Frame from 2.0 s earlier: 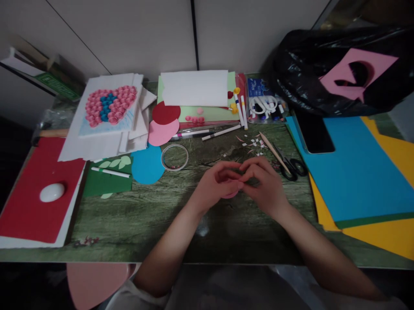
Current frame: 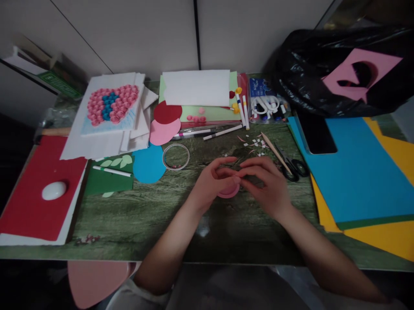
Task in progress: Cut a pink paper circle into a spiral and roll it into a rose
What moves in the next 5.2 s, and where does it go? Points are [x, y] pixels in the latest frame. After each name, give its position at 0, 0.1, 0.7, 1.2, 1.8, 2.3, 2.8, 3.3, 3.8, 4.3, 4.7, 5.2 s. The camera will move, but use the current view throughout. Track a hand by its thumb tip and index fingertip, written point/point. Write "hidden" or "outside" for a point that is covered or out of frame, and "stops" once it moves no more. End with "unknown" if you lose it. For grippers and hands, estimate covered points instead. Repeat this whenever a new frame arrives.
pink paper spiral: [229, 189] [229, 189] [231, 192] [239, 183] [231, 192] [240, 183] [228, 191] [230, 190] [241, 183] [228, 189] [229, 190] [239, 183]
left hand: [241, 180]/[236, 161] [241, 180]/[236, 160] [247, 183]/[241, 165] [250, 186]/[243, 166] [246, 184]/[239, 164] [253, 190]/[246, 168] [241, 182]/[238, 163] [243, 182]/[243, 165] [250, 187]/[247, 168] [240, 181]/[237, 163] [241, 180]/[238, 163] [249, 187]/[244, 168]
right hand: [239, 177]/[237, 176] [237, 178]/[234, 175] [240, 177]/[243, 181] [238, 179]/[245, 183] [238, 178]/[234, 179] [238, 180]/[247, 187] [237, 180]/[228, 176] [239, 178]/[245, 182] [239, 179]/[249, 184] [237, 179]/[236, 179] [238, 178]/[231, 175] [238, 180]/[246, 184]

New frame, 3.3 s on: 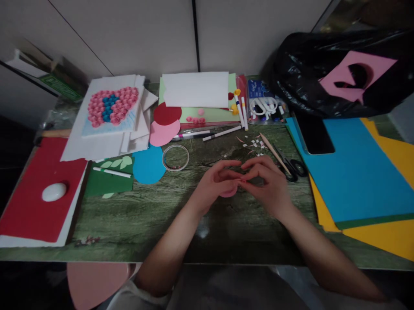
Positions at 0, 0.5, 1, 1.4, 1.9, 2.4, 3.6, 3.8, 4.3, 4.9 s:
pink paper spiral: [229, 190] [241, 183] [228, 189] [229, 190] [238, 183] [228, 190] stops
right hand: [238, 178]/[244, 182] [238, 180]/[248, 184] [236, 179]/[235, 179] [237, 178]/[231, 176] [238, 181]/[245, 184] [237, 178]/[237, 178] [238, 179]/[241, 181] [238, 178]/[238, 178] [237, 179]/[230, 175] [239, 178]/[237, 177]

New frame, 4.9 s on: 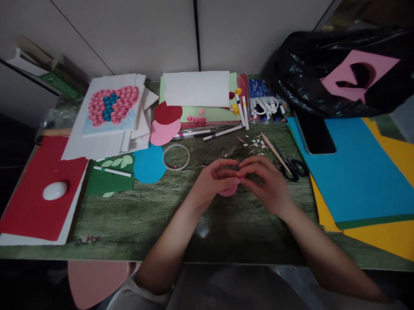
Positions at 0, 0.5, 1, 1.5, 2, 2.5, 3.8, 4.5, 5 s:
right hand: [239, 177]/[238, 176] [240, 178]/[241, 179] [238, 178]/[230, 173] [240, 178]/[236, 176] [239, 178]/[241, 179] [240, 177]/[236, 175] [239, 179]/[236, 175] [240, 178]/[241, 179] [239, 179]/[243, 180]

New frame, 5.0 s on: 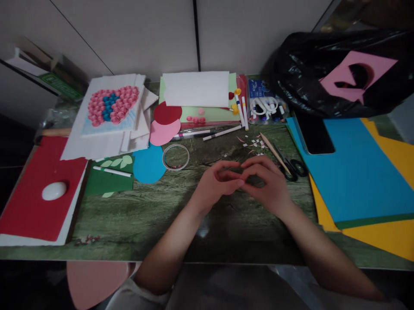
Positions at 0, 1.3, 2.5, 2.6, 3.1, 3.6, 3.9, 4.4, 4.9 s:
pink paper spiral: [232, 189] [228, 199] [225, 200] [226, 200] [224, 199] [226, 203] [227, 208] stops
pointed wooden stick tool: [276, 154] [276, 154] [264, 142] [270, 147] [298, 129] [297, 185] [299, 194] [288, 205] [277, 204]
left hand: [245, 183]/[239, 167] [248, 194]/[240, 170] [238, 182]/[228, 169] [236, 181]/[226, 167] [234, 178]/[225, 166] [244, 185]/[234, 172] [247, 190]/[237, 176] [250, 193]/[240, 180] [252, 190]/[242, 180]
right hand: [239, 179]/[243, 180] [241, 182]/[239, 180] [271, 159]/[269, 154] [273, 161]/[276, 161] [308, 149]/[296, 148] [265, 199]/[268, 201] [270, 206]/[269, 212] [264, 208]/[263, 217] [256, 203]/[259, 213]

